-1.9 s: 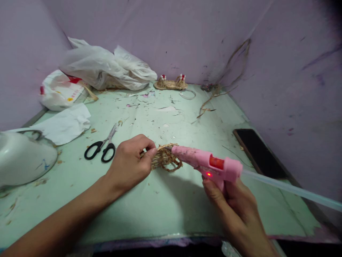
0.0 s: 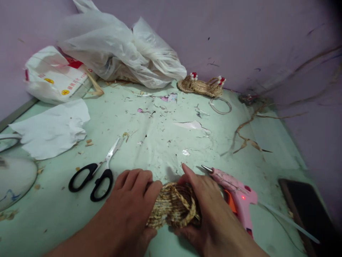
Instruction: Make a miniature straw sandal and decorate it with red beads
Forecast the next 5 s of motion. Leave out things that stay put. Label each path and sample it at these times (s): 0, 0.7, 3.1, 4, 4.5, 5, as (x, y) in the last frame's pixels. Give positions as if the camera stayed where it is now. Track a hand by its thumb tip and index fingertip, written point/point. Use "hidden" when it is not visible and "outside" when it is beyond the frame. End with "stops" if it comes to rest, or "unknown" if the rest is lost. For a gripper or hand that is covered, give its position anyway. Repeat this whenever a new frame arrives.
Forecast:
undecorated woven straw sandal: (168, 206) (168, 209) (173, 206) (175, 205) (175, 204) (172, 210)
left hand: (145, 219)/(161, 194) (144, 219)/(160, 197) (156, 229)/(164, 208) (154, 226)/(164, 211) (161, 226)/(165, 217) (159, 230)/(164, 211)
right hand: (185, 222)/(184, 168) (185, 222)/(182, 171) (171, 239)/(157, 220) (167, 236)/(157, 221) (165, 235)/(155, 219) outside/(214, 248)

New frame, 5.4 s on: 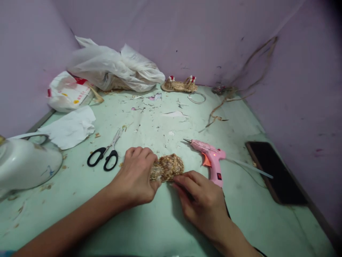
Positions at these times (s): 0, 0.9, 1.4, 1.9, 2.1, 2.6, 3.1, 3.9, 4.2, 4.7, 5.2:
undecorated woven straw sandal: (163, 168) (163, 169) (163, 169) (163, 169) (164, 169) (164, 170) (163, 169) (159, 177) (162, 181) (160, 176) (162, 170)
left hand: (157, 178)/(158, 166) (155, 179)/(156, 168) (156, 179)/(156, 168) (157, 179)/(156, 167) (156, 179)/(156, 167) (156, 179)/(156, 167) (158, 178)/(156, 169) (152, 178)/(152, 168) (149, 177)/(154, 164) (149, 174)/(153, 169) (161, 175)/(154, 156)
right hand: (179, 184)/(173, 181) (175, 183)/(173, 184) (197, 188)/(199, 201) (231, 176)/(226, 199) (214, 218)/(205, 214) (189, 172)/(183, 169) (174, 180)/(174, 171) (183, 178)/(180, 166) (199, 174)/(195, 161) (183, 175)/(177, 164) (181, 182)/(176, 160)

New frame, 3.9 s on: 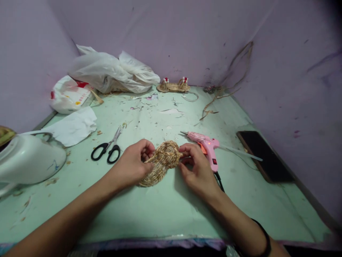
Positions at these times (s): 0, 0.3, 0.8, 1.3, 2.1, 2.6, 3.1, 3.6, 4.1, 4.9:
undecorated woven straw sandal: (159, 163) (163, 164) (161, 162) (162, 154) (162, 154) (154, 117) (166, 133) (163, 140) stops
left hand: (153, 164)/(153, 155) (151, 162)/(154, 150) (150, 160)/(154, 156) (161, 158)/(154, 144) (150, 157)/(153, 156) (153, 122)/(152, 118) (174, 144)/(175, 137) (171, 155)/(175, 143) (171, 155)/(177, 140) (166, 158)/(174, 145)
right hand: (182, 164)/(178, 152) (195, 156)/(191, 145) (181, 159)/(175, 150) (179, 160)/(174, 145) (173, 159)/(165, 147) (173, 121)/(180, 107) (175, 147)/(177, 138) (172, 154)/(175, 144) (168, 154)/(173, 141) (175, 156)/(172, 139)

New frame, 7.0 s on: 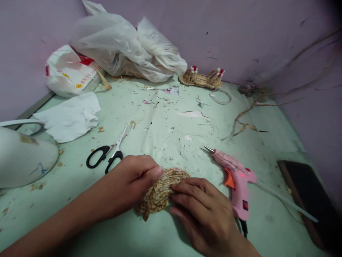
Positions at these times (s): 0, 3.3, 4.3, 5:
undecorated woven straw sandal: (161, 191) (180, 231) (154, 208) (156, 208)
left hand: (163, 169)/(154, 188) (110, 222)/outside (155, 199)/(148, 196) (153, 207)/(150, 200)

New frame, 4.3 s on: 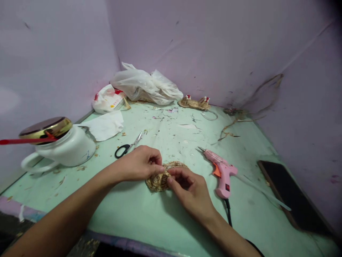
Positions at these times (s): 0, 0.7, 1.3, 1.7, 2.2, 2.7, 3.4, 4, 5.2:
undecorated woven straw sandal: (163, 178) (164, 178) (169, 176) (172, 175) (172, 175) (169, 175) (165, 176) (171, 177) (176, 179)
left hand: (164, 169)/(159, 171) (163, 174)/(160, 175) (154, 165)/(154, 167) (166, 180)/(151, 173) (164, 178)/(151, 183) (157, 169)/(157, 172) (154, 167)/(155, 169) (159, 156)/(161, 152) (167, 162)/(170, 156)
right hand: (169, 177)/(167, 174) (170, 174)/(166, 175) (219, 173)/(224, 183) (218, 182)/(222, 185) (216, 173)/(226, 189) (219, 170)/(223, 178) (174, 177)/(174, 186) (185, 176)/(186, 178) (178, 162)/(173, 151)

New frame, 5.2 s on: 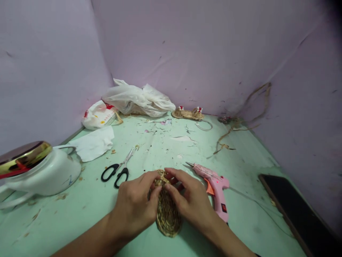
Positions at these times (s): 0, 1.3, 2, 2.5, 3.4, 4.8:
pink hot glue gun: (214, 181) (214, 181) (215, 182) (230, 179) (219, 212) (224, 180)
undecorated woven straw sandal: (167, 207) (164, 205) (162, 205) stops
left hand: (156, 186)/(160, 179) (159, 186)/(160, 187) (160, 186)/(161, 189) (161, 188)/(164, 192) (155, 191)/(161, 195) (159, 187)/(159, 191)
right hand: (169, 185)/(164, 171) (190, 178)/(188, 172) (210, 193)/(225, 205) (218, 200)/(216, 188) (206, 227)/(208, 204) (220, 192)/(224, 197)

